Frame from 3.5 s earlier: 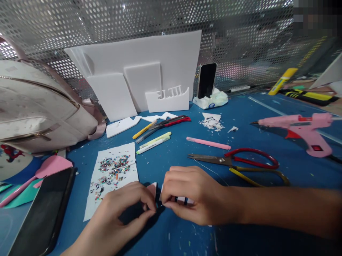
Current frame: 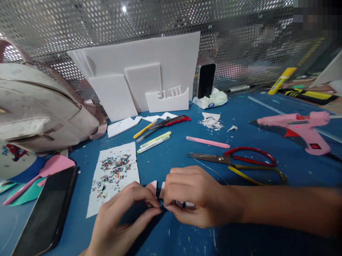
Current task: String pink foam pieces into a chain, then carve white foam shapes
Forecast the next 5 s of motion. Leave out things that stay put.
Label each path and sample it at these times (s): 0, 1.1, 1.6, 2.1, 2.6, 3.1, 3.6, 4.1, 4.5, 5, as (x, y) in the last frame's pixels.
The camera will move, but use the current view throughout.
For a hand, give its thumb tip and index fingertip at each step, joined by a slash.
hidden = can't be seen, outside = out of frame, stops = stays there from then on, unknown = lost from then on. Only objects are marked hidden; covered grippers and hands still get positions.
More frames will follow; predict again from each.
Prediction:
thin pink string: hidden hidden hidden hidden hidden hidden hidden hidden (159, 193) (173, 198)
left hand: (155, 207)/(157, 205) (158, 208)/(160, 205) (156, 206)/(160, 205) (153, 207)/(162, 202) (155, 204)/(160, 204) (153, 208)/(162, 204) (158, 205)/(163, 207) (155, 203)/(162, 208) (148, 192)/(156, 196) (145, 169)/(152, 174)
right hand: (168, 203)/(172, 210) (168, 203)/(170, 208) (168, 203)/(171, 208) (168, 202)/(171, 208) (168, 202)/(171, 208) (168, 202)/(171, 208) (168, 203)/(171, 208) (167, 202)/(170, 207) (164, 194)/(159, 193) (155, 173)/(158, 181)

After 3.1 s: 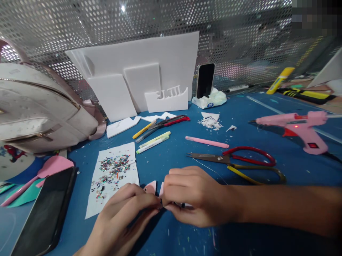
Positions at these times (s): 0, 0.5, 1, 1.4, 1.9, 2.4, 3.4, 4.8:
thin pink string: hidden hidden hidden (158, 193) (171, 199) (152, 183) (149, 187) (154, 213)
left hand: (152, 208)/(161, 205) (157, 206)/(162, 207) (154, 203)/(161, 208) (147, 193)/(155, 197) (143, 169)/(151, 174) (169, 212)/(172, 180) (124, 198)/(128, 191) (130, 203)/(134, 199)
right hand: (168, 202)/(170, 208) (167, 204)/(170, 209) (166, 202)/(169, 207) (163, 195)/(158, 194) (154, 174)/(157, 181) (134, 153)/(137, 160) (176, 177)/(173, 176) (170, 198)/(171, 197)

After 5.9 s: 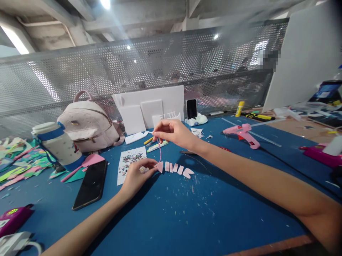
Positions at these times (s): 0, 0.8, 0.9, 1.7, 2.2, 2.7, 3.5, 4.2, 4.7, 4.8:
pink foam fish-shaped chain: (174, 168) (172, 169) (173, 169) (173, 169) (175, 169) (175, 169) (171, 168) (153, 168) (159, 145) (162, 146)
thin pink string: (160, 151) (159, 156) (157, 155) (159, 157) (159, 159) (161, 159) (162, 156) (162, 149) (159, 134) (159, 134)
left hand: (157, 168)/(158, 165) (157, 168)/(159, 166) (157, 169)/(159, 166) (157, 170)/(160, 167) (157, 172)/(158, 172) (158, 172)/(157, 175) (154, 167)/(150, 171) (154, 143)/(149, 146) (156, 124)/(152, 126) (157, 123)/(153, 126)
right hand: (152, 135)/(156, 134) (151, 140)/(154, 141) (151, 140)/(154, 140) (152, 142)/(154, 143) (151, 144)/(155, 143) (152, 144)/(155, 143) (153, 145)/(156, 144) (159, 135)/(160, 136) (162, 125)/(164, 126) (162, 125)/(163, 125)

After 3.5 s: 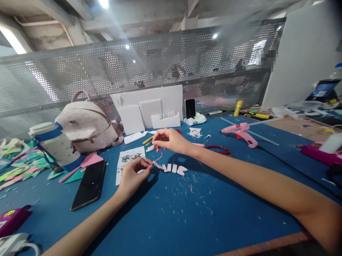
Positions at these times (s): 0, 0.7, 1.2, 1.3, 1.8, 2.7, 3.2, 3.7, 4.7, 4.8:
pink foam fish-shaped chain: (169, 168) (152, 168) (157, 144) (160, 145) (160, 152) (159, 152) (162, 156) (154, 153) (162, 150) (162, 150)
thin pink string: (161, 155) (160, 148) (157, 134) (157, 133) (155, 133) (162, 133) (163, 133) (159, 134) (163, 133) (163, 133)
left hand: (153, 166)/(149, 171) (153, 142)/(147, 145) (154, 124)/(150, 126) (155, 122)/(151, 125) (154, 121)/(151, 123) (158, 124)/(155, 123) (160, 124)/(158, 125) (155, 119)/(152, 122) (157, 123)/(154, 125) (156, 122)/(153, 125)
right hand: (151, 144)/(154, 144) (157, 134)/(159, 135) (160, 125)/(162, 126) (160, 124)/(161, 125) (158, 127)/(160, 129) (163, 122)/(163, 123) (162, 124)/(162, 125) (161, 125)/(162, 126) (163, 123)/(164, 123) (163, 123)/(164, 123)

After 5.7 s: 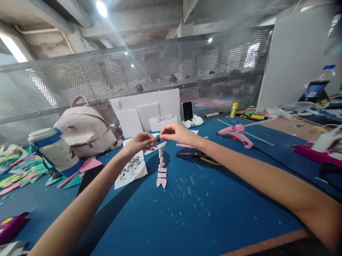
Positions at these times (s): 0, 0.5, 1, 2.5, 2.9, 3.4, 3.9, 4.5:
left hand: (157, 139)/(156, 141) (160, 135)/(157, 136) (162, 135)/(160, 137) (161, 138)/(158, 136) (161, 139)/(156, 135) (162, 140)/(157, 136) stops

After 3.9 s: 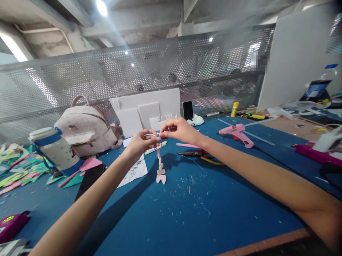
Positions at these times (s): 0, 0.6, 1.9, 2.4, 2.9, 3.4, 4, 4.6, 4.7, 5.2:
left hand: (162, 139)/(157, 135) (163, 142)/(162, 138) (161, 137)/(161, 138) (159, 135)/(159, 136) (159, 135)/(159, 137) (162, 136)/(162, 138) stops

